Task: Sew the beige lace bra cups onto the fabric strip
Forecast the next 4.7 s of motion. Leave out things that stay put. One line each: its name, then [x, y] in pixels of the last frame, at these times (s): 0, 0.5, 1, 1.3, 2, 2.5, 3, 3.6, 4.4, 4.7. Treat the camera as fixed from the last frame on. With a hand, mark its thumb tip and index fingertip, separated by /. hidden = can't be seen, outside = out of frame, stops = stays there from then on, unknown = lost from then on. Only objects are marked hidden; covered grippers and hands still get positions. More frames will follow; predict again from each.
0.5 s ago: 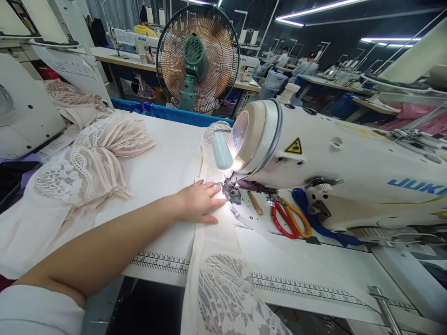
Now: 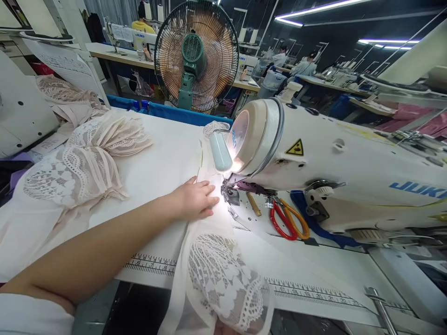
beige lace bra piece: [217, 284] [206, 260] [197, 246] [194, 243] [186, 234] [176, 254] [179, 248] [177, 227] [179, 211] [185, 190]
left hand: [211, 212]/[216, 202] [223, 224]/[213, 224] [227, 220]/[218, 213] [225, 224]/[218, 210] [214, 216]/[216, 193] [200, 236]/[217, 236] [216, 244]/[227, 228] [209, 207]/[221, 209] [207, 186]/[214, 188] [191, 219]/[205, 225]

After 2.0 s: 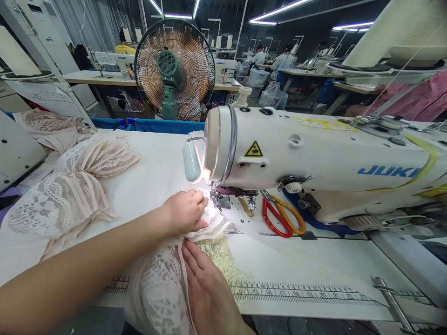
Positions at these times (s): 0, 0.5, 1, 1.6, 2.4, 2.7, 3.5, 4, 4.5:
beige lace bra piece: [175, 249] [167, 272] [170, 265] [168, 242] [169, 225] [171, 203] [187, 239] [190, 238] [191, 236]
left hand: [206, 225]/[206, 200] [190, 249]/[208, 247] [208, 255]/[218, 237] [199, 216]/[212, 216] [195, 195]/[204, 196] [179, 232]/[195, 237] [195, 209]/[196, 212] [199, 213]/[199, 214] [203, 207]/[203, 209]
right hand: [201, 270]/[189, 244] [231, 230]/[218, 224] [228, 240]/[219, 243] [232, 240]/[216, 231] [230, 240]/[216, 230] [229, 239]/[218, 235] [213, 245]/[206, 243] [220, 236]/[211, 227] [219, 232]/[212, 220]

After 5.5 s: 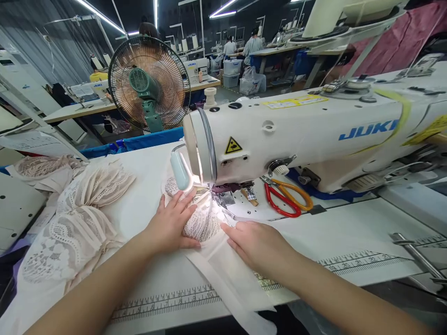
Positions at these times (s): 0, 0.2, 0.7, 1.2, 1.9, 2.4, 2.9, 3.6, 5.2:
beige lace bra piece: [203, 226] [200, 217] [198, 207] [198, 204] [205, 208] [202, 205] [202, 202] [199, 196] [174, 164]
left hand: [199, 248]/[198, 208] [197, 236]/[193, 200] [194, 218]/[190, 186] [210, 247]/[202, 219] [206, 229]/[198, 204] [233, 279]/[229, 243] [231, 273]/[227, 251] [217, 234]/[219, 227] [170, 197]/[169, 188]
right hand: [232, 239]/[222, 227] [228, 232]/[219, 219] [228, 230]/[219, 210] [226, 233]/[220, 215] [240, 243]/[230, 224] [268, 273]/[246, 269] [251, 249]/[236, 246] [242, 234]/[223, 215] [228, 239]/[224, 226]

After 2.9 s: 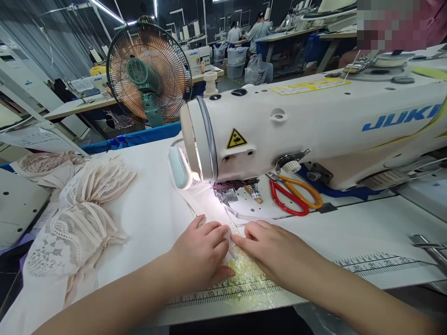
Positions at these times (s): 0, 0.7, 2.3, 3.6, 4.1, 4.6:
beige lace bra piece: [203, 200] [199, 194] [174, 159] stops
left hand: [233, 273]/[228, 250] [218, 233]/[221, 224] [170, 194]/[169, 185] unknown
right hand: [254, 248]/[238, 245] [244, 232]/[225, 213] [229, 237]/[226, 223] unknown

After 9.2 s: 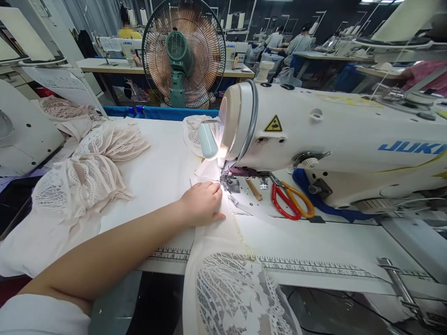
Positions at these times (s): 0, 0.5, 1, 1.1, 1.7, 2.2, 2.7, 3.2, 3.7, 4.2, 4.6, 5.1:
beige lace bra piece: [227, 288] [226, 281] [213, 262] [212, 259] [202, 234] [198, 229] [198, 227] [198, 224] [199, 218] [200, 220] [190, 228] [195, 232]
left hand: [225, 216]/[221, 190] [222, 213]/[221, 194] [221, 217]/[218, 210] [222, 215]/[216, 211] [220, 202]/[217, 203] [219, 206]/[223, 198] [218, 203]/[221, 193] [218, 199]/[220, 188] [216, 196]/[219, 185] [208, 223]/[220, 214] [174, 205]/[193, 211] [189, 235]/[202, 221]

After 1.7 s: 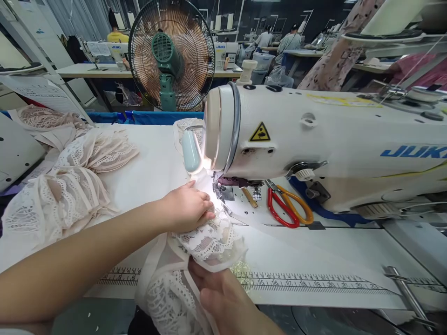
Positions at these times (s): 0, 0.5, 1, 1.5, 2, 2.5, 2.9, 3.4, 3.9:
beige lace bra piece: [190, 256] [186, 250] [187, 246] [187, 242] [188, 235] [189, 238] [180, 245] [186, 250] [176, 251]
left hand: [212, 215]/[209, 214] [211, 218]/[215, 208] [210, 215]/[214, 203] [210, 210]/[213, 197] [208, 207]/[212, 193] [198, 240]/[212, 228] [163, 220]/[184, 225] [179, 253]/[194, 237] [190, 228]/[201, 223]
right hand: [203, 296]/[180, 240] [199, 285]/[183, 232] [195, 283]/[177, 232] [196, 282]/[180, 236] [199, 282]/[185, 234] [184, 302]/[174, 247] [243, 237]/[228, 212] [237, 222]/[226, 218] [223, 236]/[222, 246]

